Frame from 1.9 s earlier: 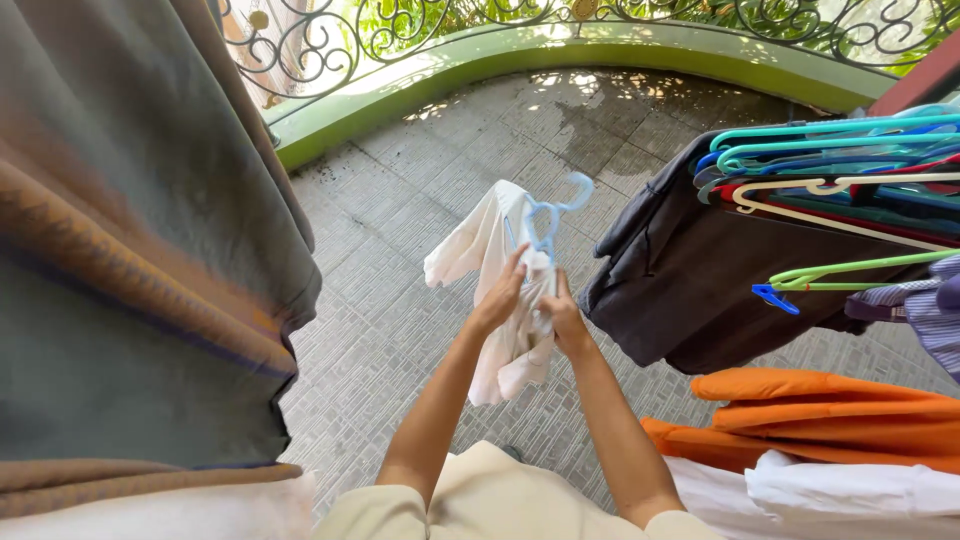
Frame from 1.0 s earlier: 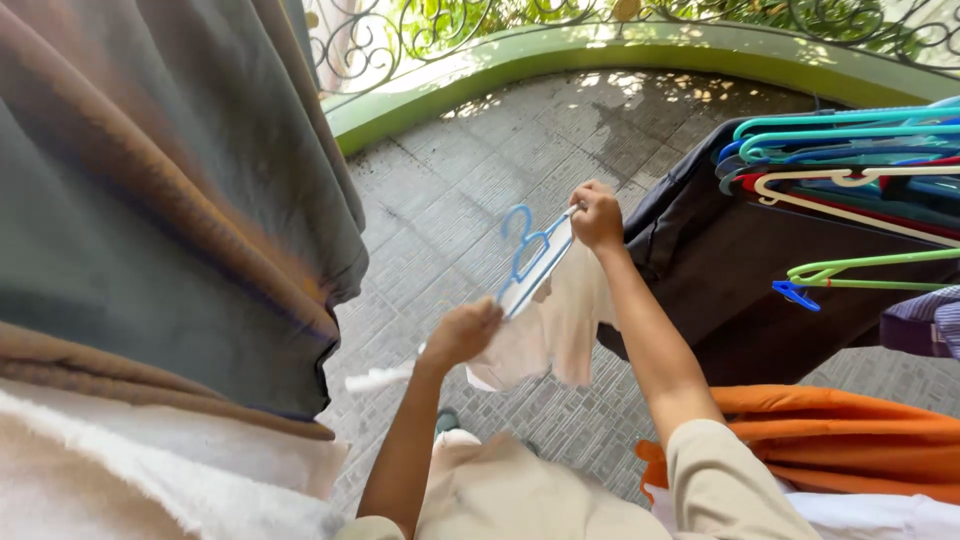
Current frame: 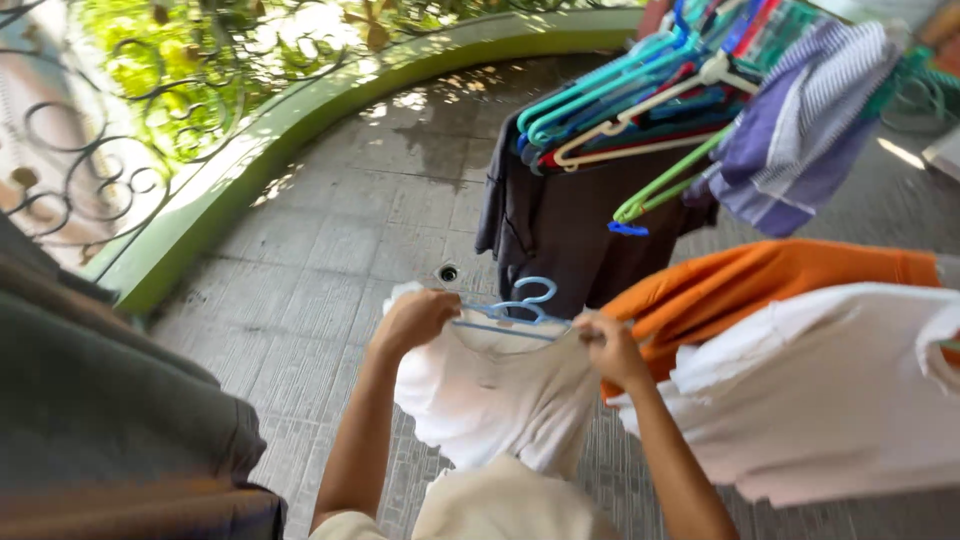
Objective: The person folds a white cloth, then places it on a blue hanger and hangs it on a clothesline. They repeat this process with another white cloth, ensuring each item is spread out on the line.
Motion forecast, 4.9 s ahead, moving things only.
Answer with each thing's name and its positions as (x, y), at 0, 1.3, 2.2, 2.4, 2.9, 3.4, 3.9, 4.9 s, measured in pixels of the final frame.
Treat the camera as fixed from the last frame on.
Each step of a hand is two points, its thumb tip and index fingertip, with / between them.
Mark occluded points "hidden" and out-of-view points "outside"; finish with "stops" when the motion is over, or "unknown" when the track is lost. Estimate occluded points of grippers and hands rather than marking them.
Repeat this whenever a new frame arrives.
white long-sleeved shirt: (495, 397) outside outside outside outside outside outside outside
light blue hanger: (518, 312) outside outside outside outside outside outside outside
left hand: (451, 312)/(461, 314) (677, 515)/(679, 512) outside outside outside outside outside outside
right hand: (584, 336)/(574, 329) outside outside outside outside outside outside outside

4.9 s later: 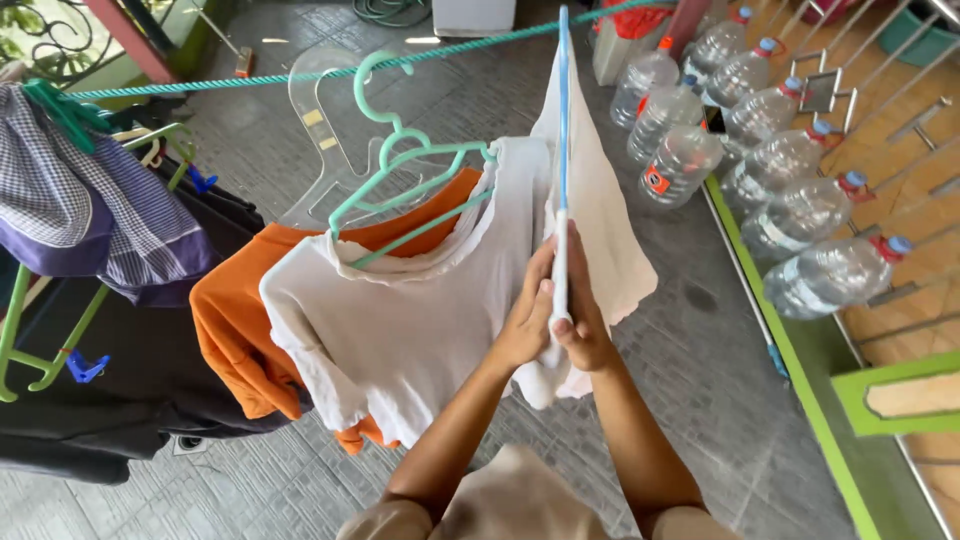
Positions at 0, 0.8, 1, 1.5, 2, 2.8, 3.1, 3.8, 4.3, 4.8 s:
white long-sleeved shirt: (588, 233) (562, 286) (520, 281) (512, 305) (512, 305) (591, 246) (628, 224) (545, 258) (507, 310) (507, 310)
light blue hanger: (564, 127) (553, 175) (521, 191) (520, 200) (513, 171) (630, 132) (630, 140) (587, 147) (547, 168) (547, 168)
white T-shirt: (413, 315) (413, 315) (413, 315) (417, 317) (442, 301) (534, 279) (554, 277) (472, 284) (433, 327) (391, 303)
mint green hanger: (405, 187) (405, 187) (405, 187) (413, 209) (419, 180) (566, 147) (587, 151) (473, 142) (442, 182) (372, 171)
orange shirt: (240, 322) (240, 322) (240, 322) (240, 322) (240, 322) (240, 322) (240, 322) (240, 322) (240, 322) (325, 300)
clear plastic hanger: (338, 172) (338, 172) (338, 172) (338, 172) (338, 172) (338, 172) (338, 172) (338, 172) (338, 172) (318, 154)
left hand: (546, 284)/(555, 239) (528, 347)/(529, 288) (489, 374)/(486, 303) (319, 326)/(303, 289) (421, 315)/(408, 258) (537, 280)/(541, 227) (534, 278)/(544, 232) (470, 289)/(471, 256) (356, 325)/(322, 270) (305, 310)/(298, 267)
right hand: (553, 322)/(568, 231) (538, 305)/(547, 239) (481, 356)/(517, 286) (483, 322)/(474, 304) (543, 274)/(550, 259) (631, 259)/(611, 252) (622, 262)/(604, 247) (580, 281)/(547, 269) (408, 358)/(413, 301) (375, 311)/(384, 329)

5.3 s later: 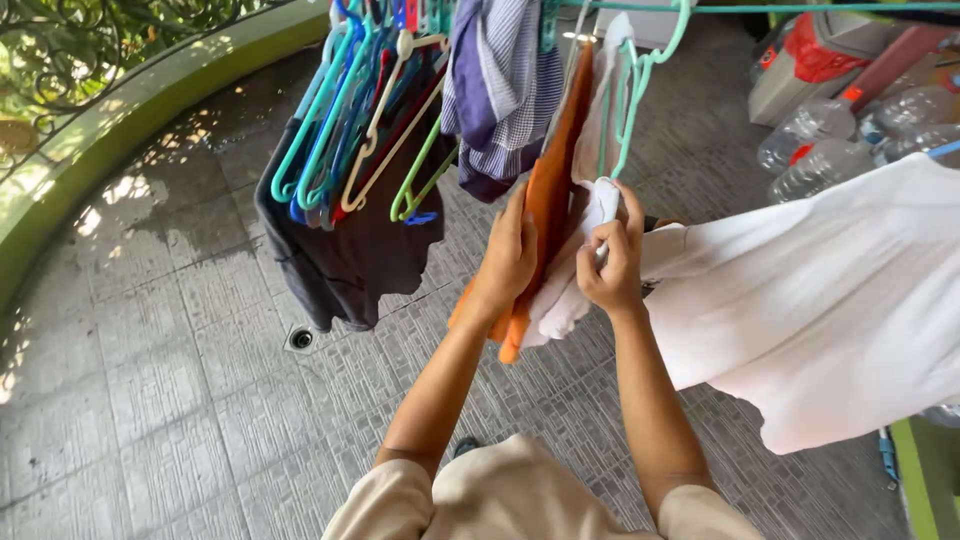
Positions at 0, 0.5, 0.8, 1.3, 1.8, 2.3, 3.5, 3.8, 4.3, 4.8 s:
white long-sleeved shirt: (810, 300) (810, 300) (810, 300) (810, 300) (810, 300) (810, 300) (952, 242) (826, 244) (673, 181) (672, 208)
light blue hanger: (942, 150) (942, 150) (942, 150) (942, 150) (942, 150) (942, 150) outside (956, 138) (765, 123) (760, 139)
white T-shirt: (585, 240) (579, 248) (584, 252) (616, 260) (645, 267) (607, 248) stops
mint green hanger: (630, 98) (610, 100) (616, 100) (689, 106) (752, 124) (783, 130) stops
orange shirt: (537, 225) (497, 254) (525, 256) (566, 213) (581, 238) (559, 260) stops
clear plastic hanger: (573, 75) (542, 97) (561, 91) (569, 90) (572, 71) (560, 105) stops
left hand: (530, 216)/(528, 176) (535, 214)/(529, 174) (550, 210)/(541, 173) (545, 223)/(533, 193) (673, 247)/(690, 230) (893, 329)/(933, 284) outside (923, 274)/(912, 216) (735, 242)/(725, 198) (732, 276)/(734, 217)
right hand: (594, 236)/(602, 250) (618, 221)/(616, 234) (602, 216)/(586, 207) (638, 243)/(646, 245) (685, 283)/(697, 225) (937, 411)/(922, 396) outside (863, 303)/(887, 274) (712, 279)/(727, 250) (715, 290)/(728, 251)

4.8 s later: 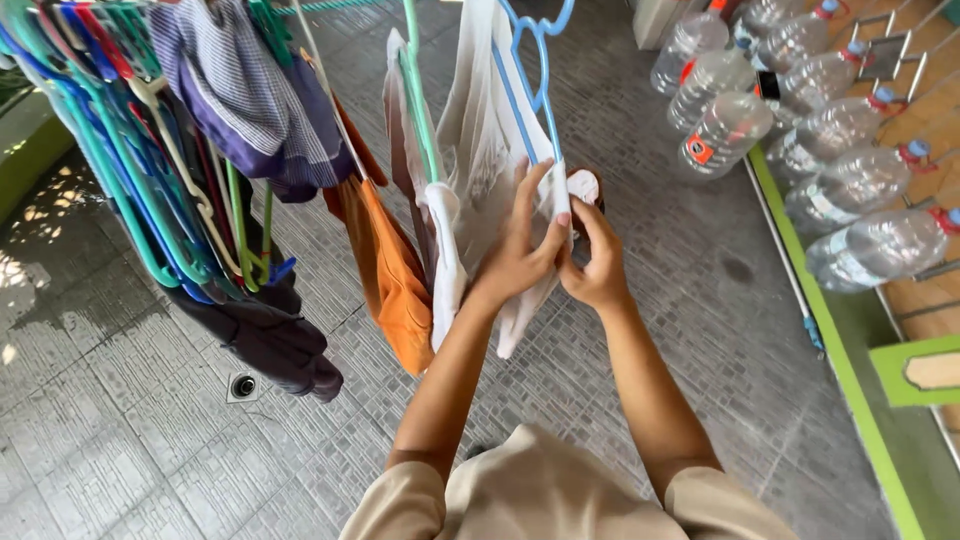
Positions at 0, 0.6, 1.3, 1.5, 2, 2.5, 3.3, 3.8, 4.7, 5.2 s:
white long-sleeved shirt: (498, 165) (347, 252) stops
light blue hanger: (531, 83) (569, 71) stops
white garment: (583, 186) (583, 186) (583, 186) (583, 186) (583, 186) (583, 186) (506, 215) (515, 186) (560, 181) (617, 190)
left hand: (565, 217)/(551, 160) (660, 301)/(687, 281) (684, 256)/(679, 223) (640, 245)/(635, 217) (588, 239)/(574, 215) (562, 217)/(557, 193) (517, 225)/(519, 231) (506, 190)/(506, 192) (521, 234)/(510, 224) (606, 227)/(587, 189)
right hand: (562, 233)/(560, 194) (604, 291)/(608, 249) (697, 254)/(695, 218) (664, 237)/(662, 208) (621, 232)/(620, 208) (589, 215)/(586, 198) (528, 217)/(534, 203) (523, 193)/(523, 178) (583, 158)/(589, 165) (630, 178)/(634, 187)

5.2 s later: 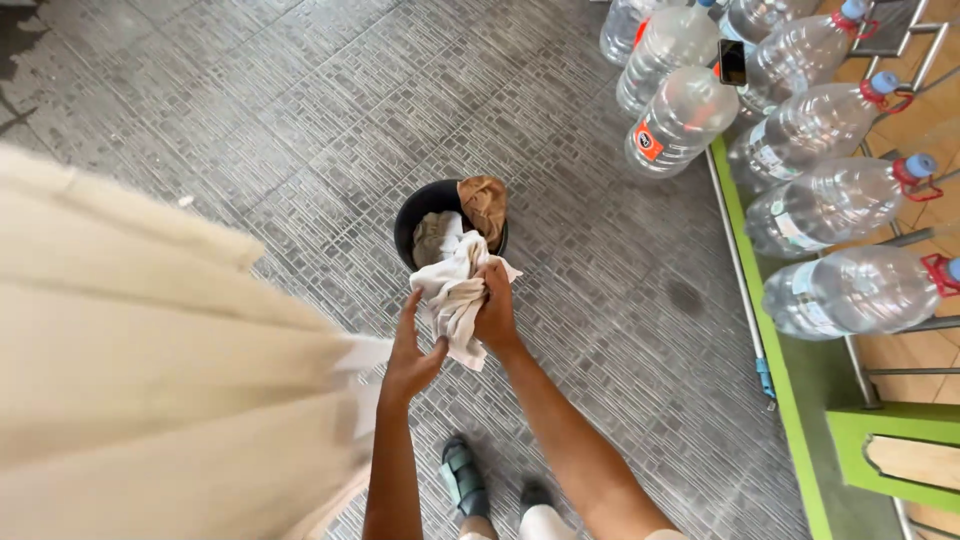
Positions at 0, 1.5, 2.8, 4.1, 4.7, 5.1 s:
white garment: (458, 293) (436, 389) (320, 515) outside outside outside
left hand: (445, 342)/(421, 286) (59, 490)/outside outside outside outside outside
right hand: (473, 279)/(477, 292) (606, 297)/(591, 274) (471, 353)/(469, 381) outside outside outside

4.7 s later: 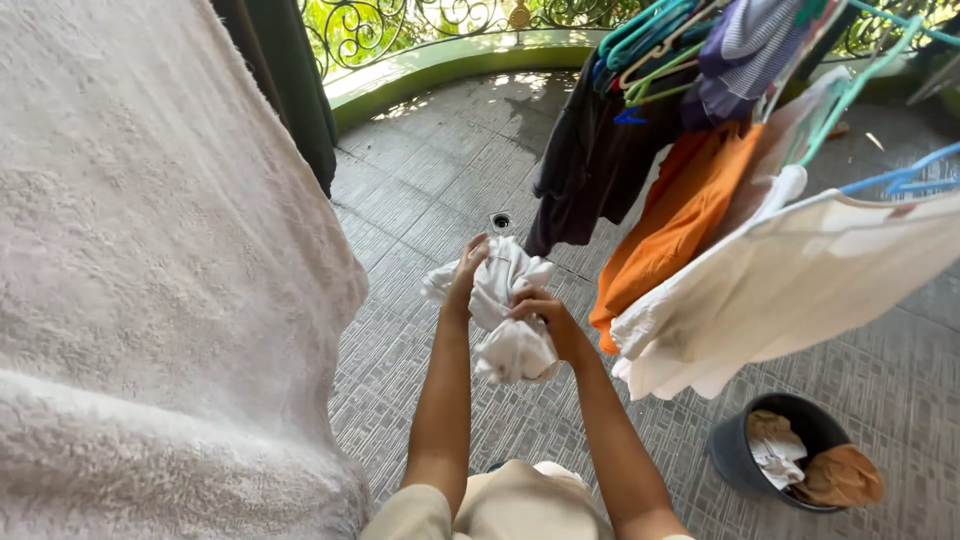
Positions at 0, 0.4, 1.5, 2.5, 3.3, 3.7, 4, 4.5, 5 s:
white garment: (502, 307) (465, 293) (438, 140) (429, 114) (472, 123) (476, 117) (466, 112) (459, 117) (436, 118)
left hand: (483, 241)/(484, 230) (467, 225)/(487, 196) (418, 65)/(430, 47) (414, 54)/(424, 59) (469, 143)/(469, 130) (463, 88)/(465, 83) (451, 74)/(452, 73) (459, 92)/(466, 79) (444, 68)/(418, 54)
right hand: (513, 331)/(510, 319) (512, 286)/(478, 272) (480, 159)/(467, 132) (459, 82)/(442, 67) (495, 77)/(489, 67) (515, 86)/(516, 84) (506, 90)/(518, 95) (489, 83)/(487, 58) (459, 107)/(456, 82)

